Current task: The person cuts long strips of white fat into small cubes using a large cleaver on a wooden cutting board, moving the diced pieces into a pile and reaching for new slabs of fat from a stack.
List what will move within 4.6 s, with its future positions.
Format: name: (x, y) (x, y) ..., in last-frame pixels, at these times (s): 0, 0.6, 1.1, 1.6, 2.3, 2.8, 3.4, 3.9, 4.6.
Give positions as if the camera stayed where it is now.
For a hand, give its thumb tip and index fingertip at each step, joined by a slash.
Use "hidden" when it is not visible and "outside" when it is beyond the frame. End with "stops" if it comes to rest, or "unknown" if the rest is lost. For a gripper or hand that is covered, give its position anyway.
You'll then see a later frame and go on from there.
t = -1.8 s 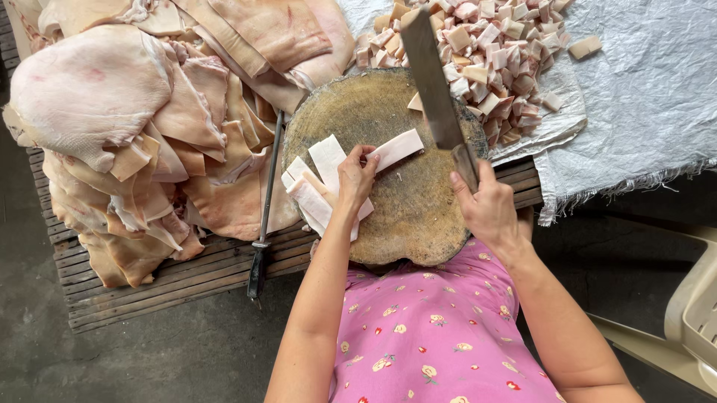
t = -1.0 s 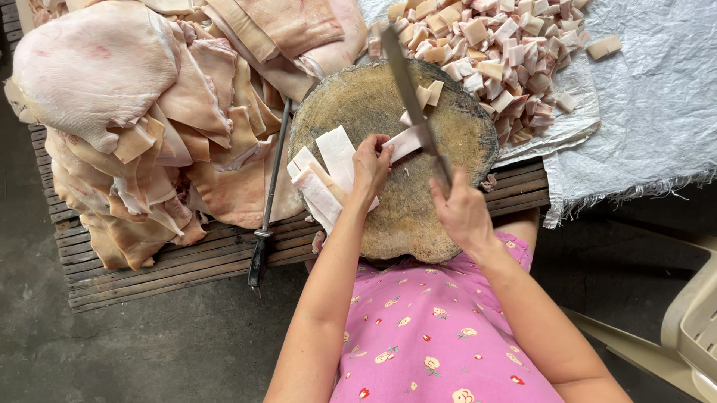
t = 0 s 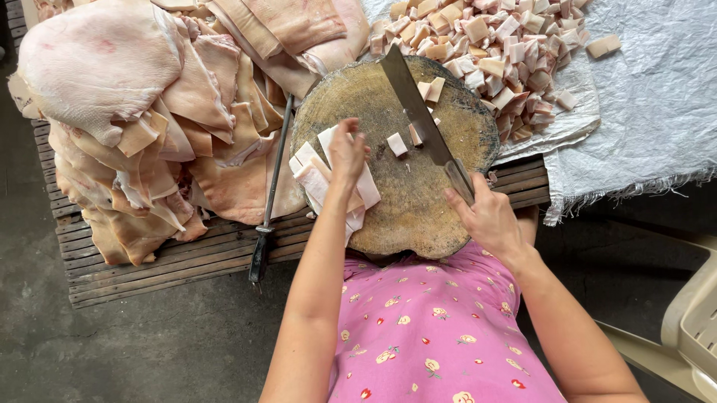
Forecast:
large cleaver: (421, 118) (488, 89) (466, 145) (485, 134) (453, 77) (454, 79) (441, 80) (441, 82) (407, 96)
white fat strip: (352, 170) (352, 160) (416, 142) (429, 133) (399, 147) stops
left hand: (362, 137)/(359, 124) (366, 168)/(345, 164) (396, 175)/(387, 145) (407, 155)/(410, 141) (365, 156)/(363, 154) (369, 150)/(367, 148) (377, 148)/(376, 145) (382, 145)/(381, 144) (389, 143)/(388, 142)
right hand: (449, 194)/(463, 183) (506, 146)/(523, 143) (479, 202)/(494, 192) (484, 195)/(497, 191) (459, 173)/(473, 167) (461, 171)/(476, 165) (447, 171)/(461, 168) (451, 173)/(466, 165) (428, 182)/(441, 177)

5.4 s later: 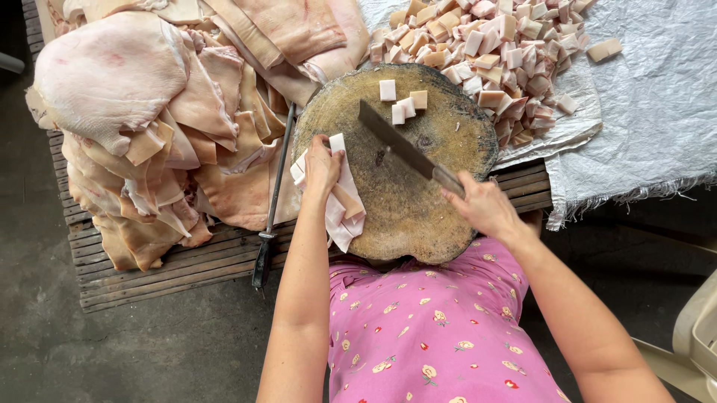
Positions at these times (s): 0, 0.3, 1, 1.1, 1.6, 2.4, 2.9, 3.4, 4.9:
large cleaver: (403, 149) (495, 55) (456, 104) (444, 84) (438, 103) (442, 80) (429, 82) (415, 94) (459, 123)
white fat strip: (342, 168) (356, 165) (397, 133) (397, 133) (390, 140) (394, 141) (393, 147) (394, 147) hidden
white fat strip: (335, 215) (335, 215) (335, 215) (335, 215) (335, 215) (335, 215) (335, 215) (335, 215) (394, 149)
left hand: (339, 152)/(325, 139) (368, 157)/(353, 149) (365, 147)/(361, 143) (363, 147)/(358, 141) (363, 150)/(359, 144) (375, 151)/(371, 146) (381, 150)/(379, 145) (384, 149)/(384, 141) (366, 145)/(367, 140)
right hand: (448, 192)/(461, 189) (502, 120)/(515, 123) (469, 167)/(484, 163) (465, 161)/(478, 155) (457, 166)/(468, 172) (448, 172)/(460, 167) (443, 173)/(456, 170) (440, 182)/(451, 175) (472, 188)/(486, 184)

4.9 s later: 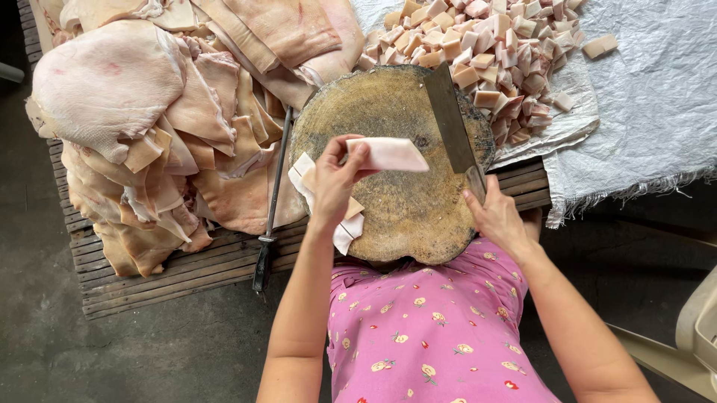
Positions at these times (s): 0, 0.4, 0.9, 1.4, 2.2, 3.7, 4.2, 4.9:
large cleaver: (454, 127) (426, 101) (420, 125) (409, 133) (412, 117) (447, 122) (417, 129) (409, 130)
white fat strip: (350, 206) (350, 206) (350, 206) (350, 206) (350, 206) (402, 149) (401, 149) (393, 146)
left hand: (362, 150)/(363, 145) (377, 155)/(371, 150) (377, 153)/(373, 148) (383, 150)/(380, 146) (377, 152)/(375, 147) (382, 179)/(386, 159) (377, 158)/(372, 153) (368, 156)/(367, 148)
right hand: (468, 190)/(482, 186) (449, 183)/(463, 171) (442, 183)/(454, 186) (433, 195)/(447, 195) (437, 193)/(448, 185) (466, 185)/(479, 179) (434, 188)/(451, 185) (434, 186)/(453, 178)

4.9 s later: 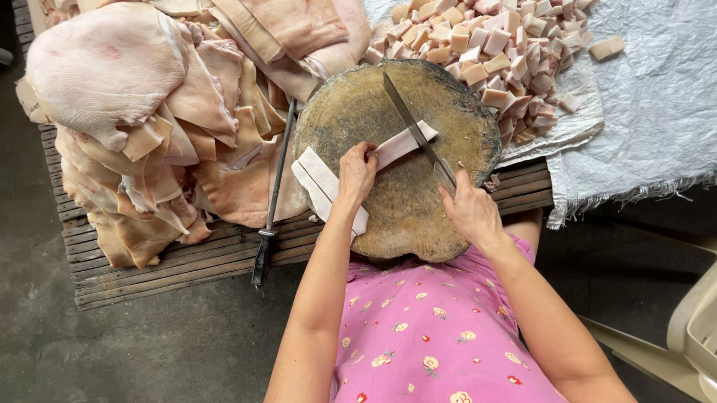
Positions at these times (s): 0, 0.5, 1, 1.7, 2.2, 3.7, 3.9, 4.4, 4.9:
large cleaver: (416, 129) (447, 84) (430, 100) (415, 131) (443, 147) (435, 101) (446, 87) (401, 138) (452, 85)
white fat strip: (324, 179) (324, 179) (324, 179) (324, 179) (360, 210) (378, 169) (376, 166) (372, 168) (380, 162)
left hand: (372, 153)/(372, 145) (384, 154)/(381, 150) (387, 153)/(388, 153) (348, 146)/(332, 128) (355, 166)/(348, 165) (352, 180)/(348, 179) (349, 178)/(345, 174) (348, 177)/(344, 172) (360, 169)/(357, 165)
right hand: (439, 185)/(458, 178) (457, 188)/(471, 173) (456, 188)/(467, 175) (447, 207)/(457, 192) (469, 208)/(482, 197) (459, 191)/(473, 177) (454, 182)/(473, 164) (426, 194)/(440, 184) (453, 189)/(466, 181)

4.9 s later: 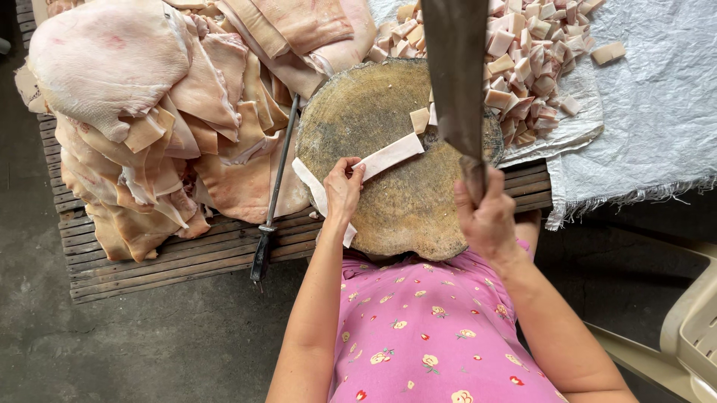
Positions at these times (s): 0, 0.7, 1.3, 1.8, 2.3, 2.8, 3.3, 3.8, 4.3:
large cleaver: (459, 84) (411, 141) (406, 146) (402, 135) (406, 156) (449, 132) stops
white fat strip: (316, 190) (316, 190) (316, 190) (316, 190) (316, 190) (341, 187) (405, 162) (408, 168) (420, 184)
left hand: (363, 166)/(359, 162) (371, 163)/(368, 158) (379, 158)/(375, 154) (383, 159)/(382, 154) (327, 153)/(311, 143) (347, 204)/(330, 194) (381, 164)/(365, 151) (363, 157)/(363, 153) (383, 199)/(382, 193)
right hand: (457, 187)/(469, 180) (433, 200)/(445, 194) (429, 199)/(442, 196) (428, 206)/(443, 189) (446, 227)/(459, 216) (478, 193)/(492, 181) (465, 194)/(480, 182) stops

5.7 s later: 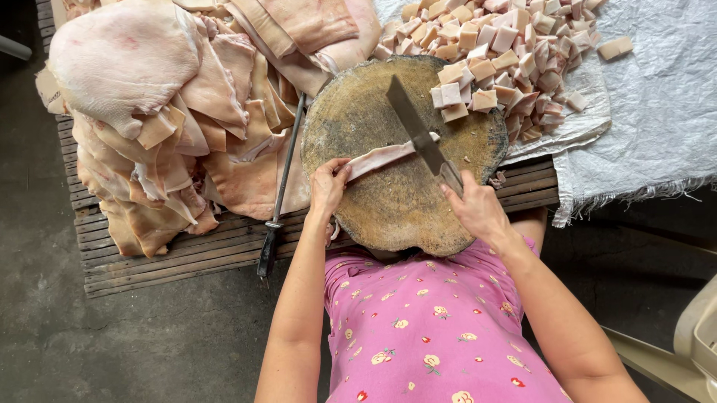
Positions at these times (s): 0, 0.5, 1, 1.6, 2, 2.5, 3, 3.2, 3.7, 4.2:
large cleaver: (419, 132) (417, 142) (412, 138) (404, 144) (401, 119) (472, 108) (509, 90) (512, 52) (516, 68) (558, 36)
white fat strip: (387, 156) (397, 161) (397, 157) (396, 159) (398, 157) (404, 139) hidden hidden hidden hidden
pile of diced fat cubes: (499, 57) (499, 57) (499, 57) (499, 57) (499, 57) (499, 57) (508, 14) (498, 13) (510, 11) (499, 23)
left hand: (349, 168)/(348, 160) (366, 164)/(366, 156) (377, 159)/(374, 157) (379, 158)/(381, 156) (385, 160)/(386, 159) (403, 149)/(391, 136) (475, 105)/(470, 63) (480, 50)/(467, 17) (476, 90)/(473, 33) (501, 60)/(519, 5)
right hand: (445, 186)/(457, 182) (437, 191)/(452, 185) (430, 193)/(446, 188) (426, 194)/(439, 190) (425, 194)/(438, 187) (472, 185)/(482, 183) (488, 155)/(495, 163) (497, 119)/(503, 125) (520, 134)/(527, 137) (551, 101)/(565, 103)

